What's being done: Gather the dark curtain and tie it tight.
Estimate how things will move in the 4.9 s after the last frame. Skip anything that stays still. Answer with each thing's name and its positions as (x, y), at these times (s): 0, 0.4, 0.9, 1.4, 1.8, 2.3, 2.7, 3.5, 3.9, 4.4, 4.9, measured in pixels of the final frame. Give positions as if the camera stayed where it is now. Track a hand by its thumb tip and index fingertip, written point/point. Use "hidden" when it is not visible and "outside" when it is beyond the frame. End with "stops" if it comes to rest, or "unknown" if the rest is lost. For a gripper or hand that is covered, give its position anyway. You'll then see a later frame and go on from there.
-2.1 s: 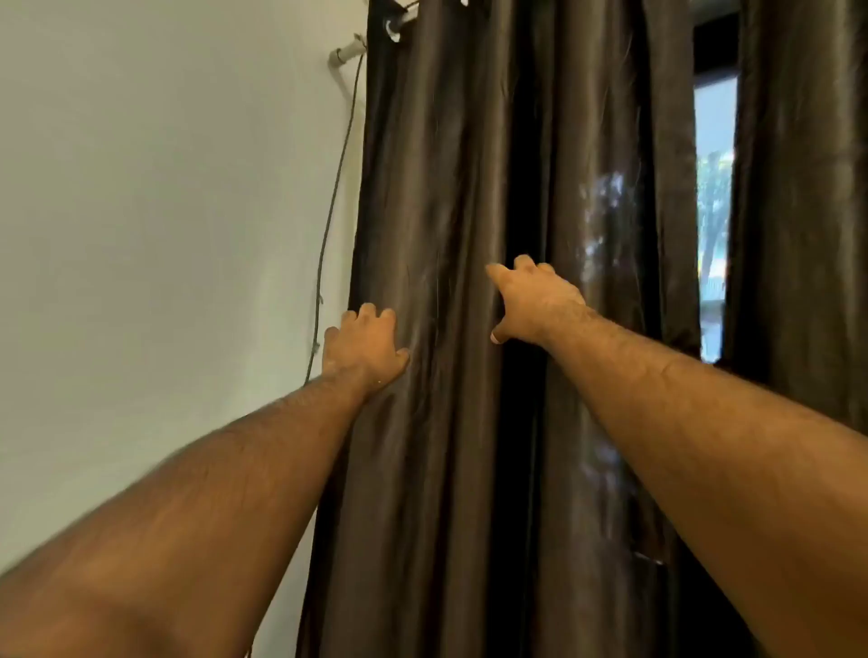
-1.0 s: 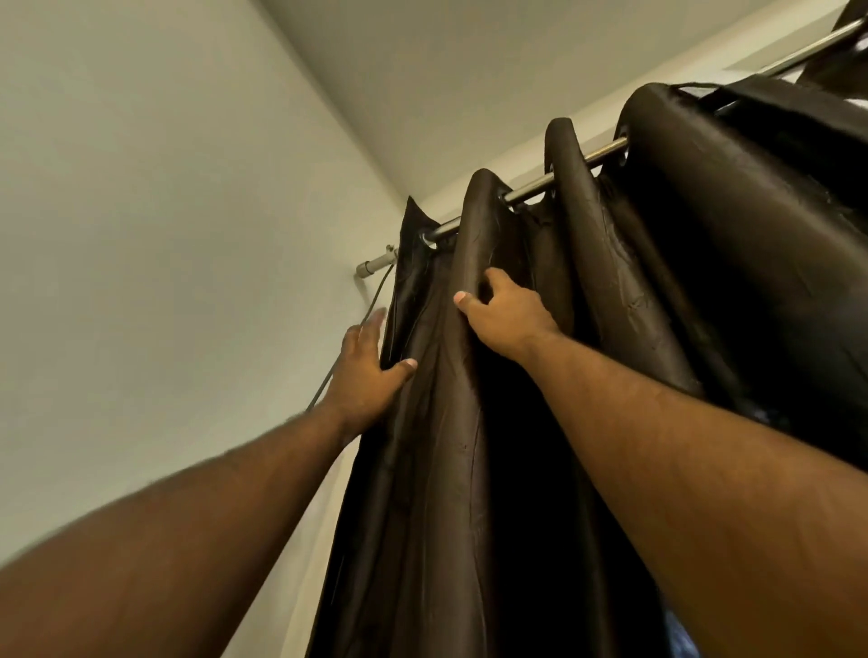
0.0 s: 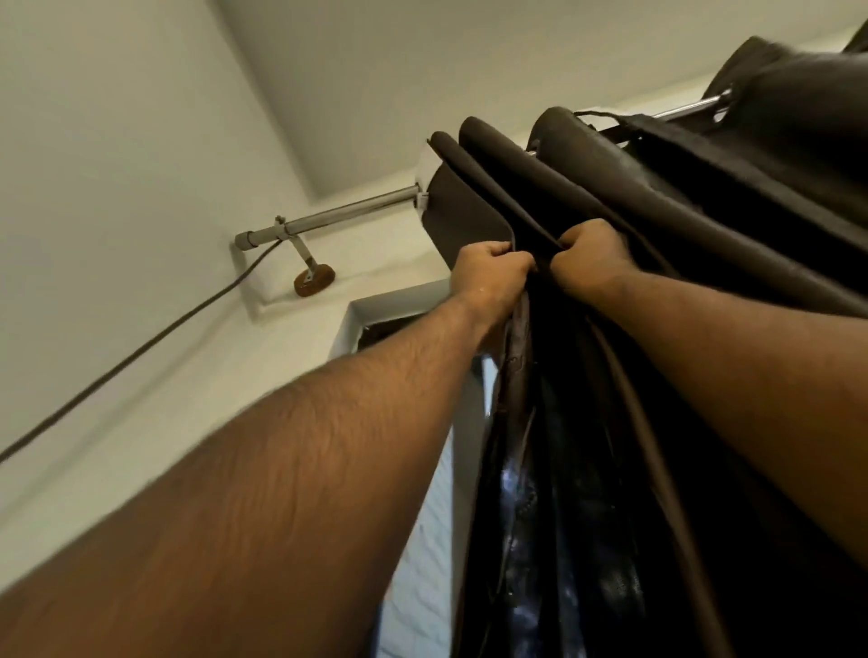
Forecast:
dark brown curtain: (570, 366) (605, 372) (485, 379) (302, 423) (350, 481) outside outside hidden hidden outside outside
left hand: (529, 270)/(539, 269) (488, 185)/(481, 235) (433, 218)/(406, 242) (334, 256)/(316, 273) (349, 400)/(337, 370) outside unknown
right hand: (556, 262)/(548, 257) (565, 188)/(552, 176) (514, 243)/(528, 217) (357, 231)/(344, 231) (337, 367)/(375, 291) outside/(410, 634) unknown

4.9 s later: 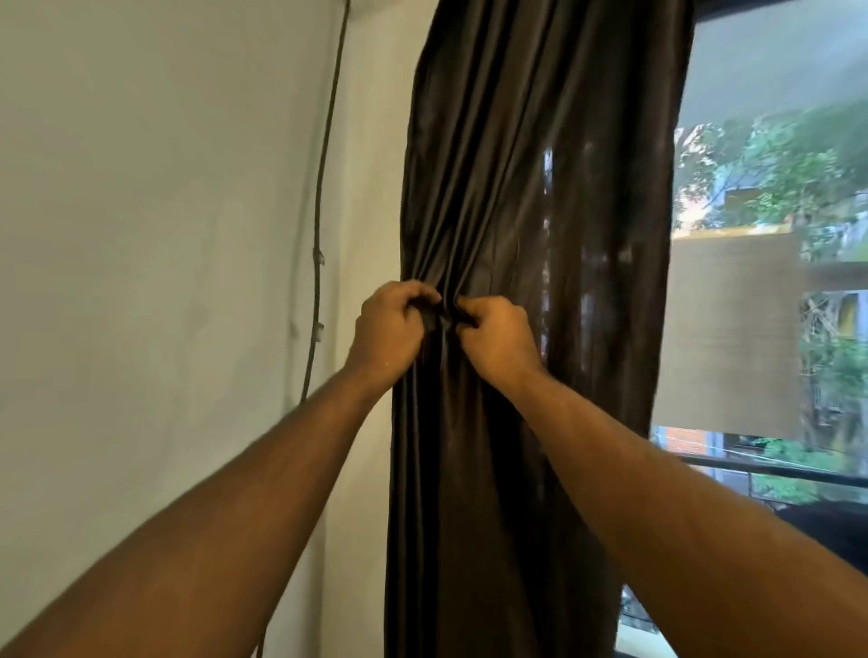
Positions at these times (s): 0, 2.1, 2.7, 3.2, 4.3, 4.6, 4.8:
dark brown curtain: (522, 326) (610, 160) (601, 169) (594, 205) (587, 276) (576, 279) (571, 281)
left hand: (408, 312)/(437, 297) (609, 159)/(599, 180) (573, 164)/(578, 186) (567, 129)/(598, 174) (573, 275)/(520, 215) (562, 278)/(558, 269) (548, 273)/(556, 265)
right hand: (460, 323)/(452, 303) (636, 190)/(631, 197) (624, 218)/(606, 173) (593, 165)/(568, 192) (586, 282)/(598, 290) (575, 284)/(562, 292) (565, 287)/(553, 277)

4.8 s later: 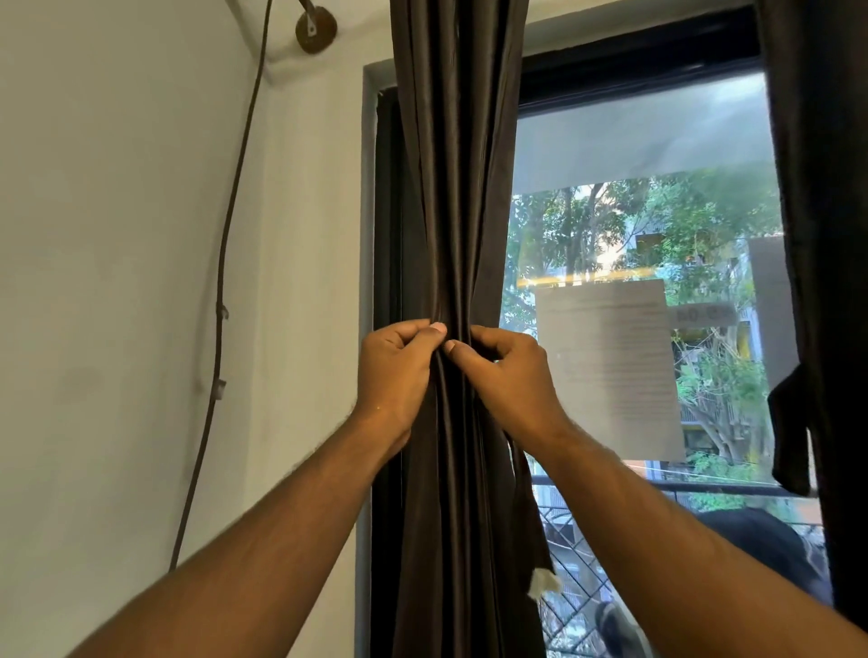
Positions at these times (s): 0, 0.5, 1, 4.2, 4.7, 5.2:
dark brown curtain: (457, 332) (446, 335) (460, 327) hidden (498, 258) (514, 279)
left hand: (438, 324)/(446, 317) (424, 347)/(416, 327) (436, 391)/(452, 371) unknown
right hand: (450, 338)/(439, 330) (451, 344)/(457, 371) (431, 336)/(448, 366) unknown

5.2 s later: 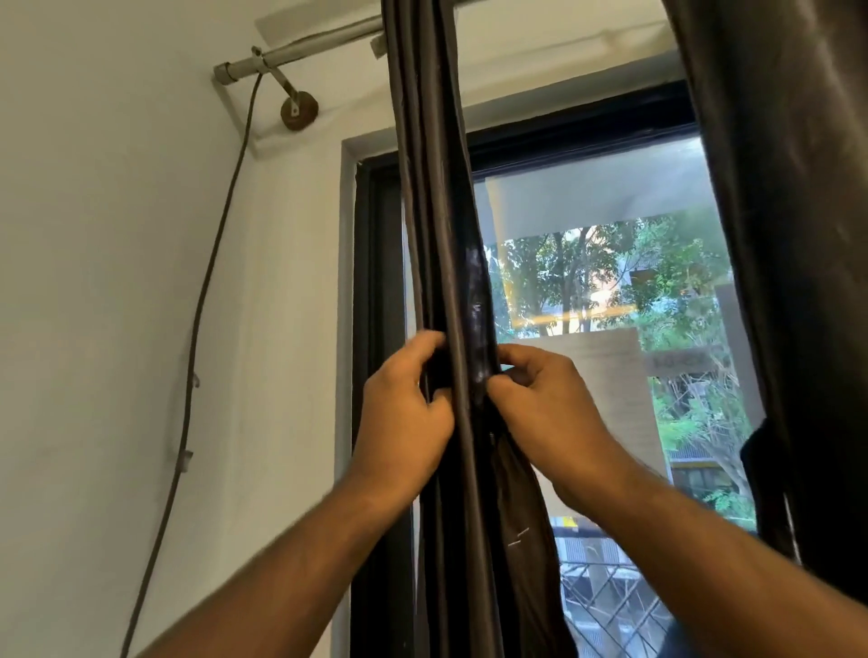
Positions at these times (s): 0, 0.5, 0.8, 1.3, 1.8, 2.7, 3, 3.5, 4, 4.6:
dark brown curtain: (464, 346) (442, 352) (455, 377) (406, 410) (397, 431) (388, 465) (387, 464) (373, 444) (377, 440) (413, 416)
dark fabric tie strap: (522, 522) (522, 522) (522, 522) (522, 522) (522, 522) (522, 522) (522, 522) (342, 557) (299, 594) (435, 497)
left hand: (451, 381)/(468, 339) (436, 387)/(458, 377) (398, 406)/(376, 349) (379, 432)/(373, 392) (371, 446)/(353, 380) (370, 485)/(352, 435) (361, 488)/(354, 447) (392, 468)/(367, 422) (371, 470)/(366, 403) (372, 441)/(401, 415)
right hand: (494, 379)/(465, 357) (436, 355)/(442, 383) (535, 370)/(540, 385) (416, 391)/(434, 411) (408, 383)/(434, 411) (385, 392)/(394, 412) (368, 396)/(377, 412) (395, 406)/(372, 383) (372, 422)/(380, 409) (451, 479)/(433, 432)

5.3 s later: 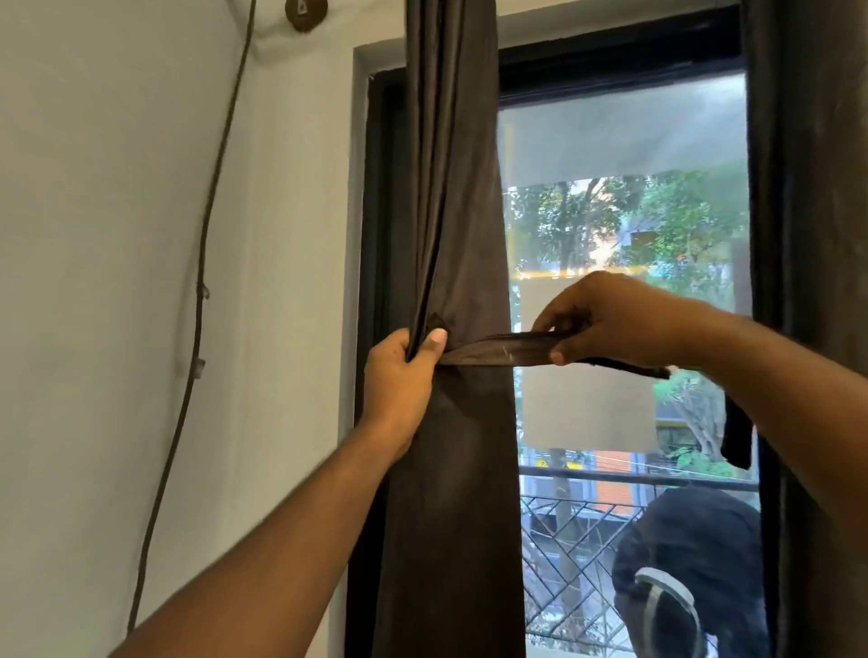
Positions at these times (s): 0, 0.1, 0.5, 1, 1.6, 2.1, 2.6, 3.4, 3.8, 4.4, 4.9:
dark brown curtain: (458, 332) (470, 337) (476, 327) (449, 323) (420, 340) (430, 332) (446, 325) (454, 347) (458, 340) (449, 337) (457, 338)
dark fabric tie strap: (536, 350) (540, 341) (474, 339) (460, 345) (432, 347) (445, 347) (466, 350) (461, 347) (461, 346) (451, 340) (477, 351)
left hand: (438, 330)/(438, 351) (450, 328)/(462, 331) (450, 322)/(471, 322) (441, 336)/(416, 311) (393, 353)/(374, 304) (419, 335)/(401, 295) (451, 345)/(456, 311) (455, 362)/(471, 277) (458, 358)/(448, 287) (450, 351)/(456, 336) (475, 344)/(469, 322)
right hand: (550, 357)/(533, 344) (571, 341)/(556, 337) (502, 341)/(506, 347) (439, 339)/(425, 310) (431, 366)/(422, 324) (463, 370)/(443, 360) (470, 365)/(459, 354) (462, 357)/(463, 352) (470, 356)/(471, 354) (455, 349)/(453, 339) (493, 356)/(494, 361)

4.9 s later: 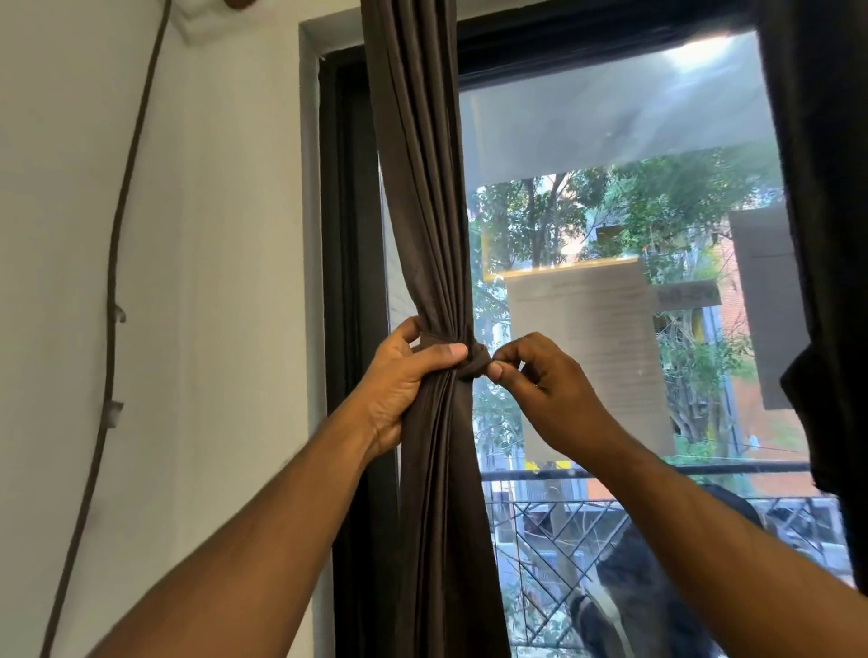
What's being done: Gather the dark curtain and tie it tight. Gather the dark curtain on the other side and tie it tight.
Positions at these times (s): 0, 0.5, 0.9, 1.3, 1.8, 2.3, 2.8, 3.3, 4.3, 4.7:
dark brown curtain: (445, 346) (457, 348) (460, 341) outside stops
dark fabric tie strap: (468, 360) (455, 361) (449, 363) (480, 379) (480, 379) hidden hidden hidden hidden hidden
dark brown curtain: (825, 285) (825, 285) (825, 285) (825, 285) (825, 285) (825, 285) (825, 285) outside outside outside
left hand: (468, 352)/(458, 325) (473, 379)/(453, 311) (457, 387)/(421, 304) (420, 302)/(365, 237) (592, 237)/(587, 207) outside outside outside outside outside
right hand: (490, 365)/(492, 371) (474, 400)/(472, 398) (465, 408)/(462, 403) (492, 343)/(483, 342) (652, 243)/(654, 234) outside outside outside outside outside

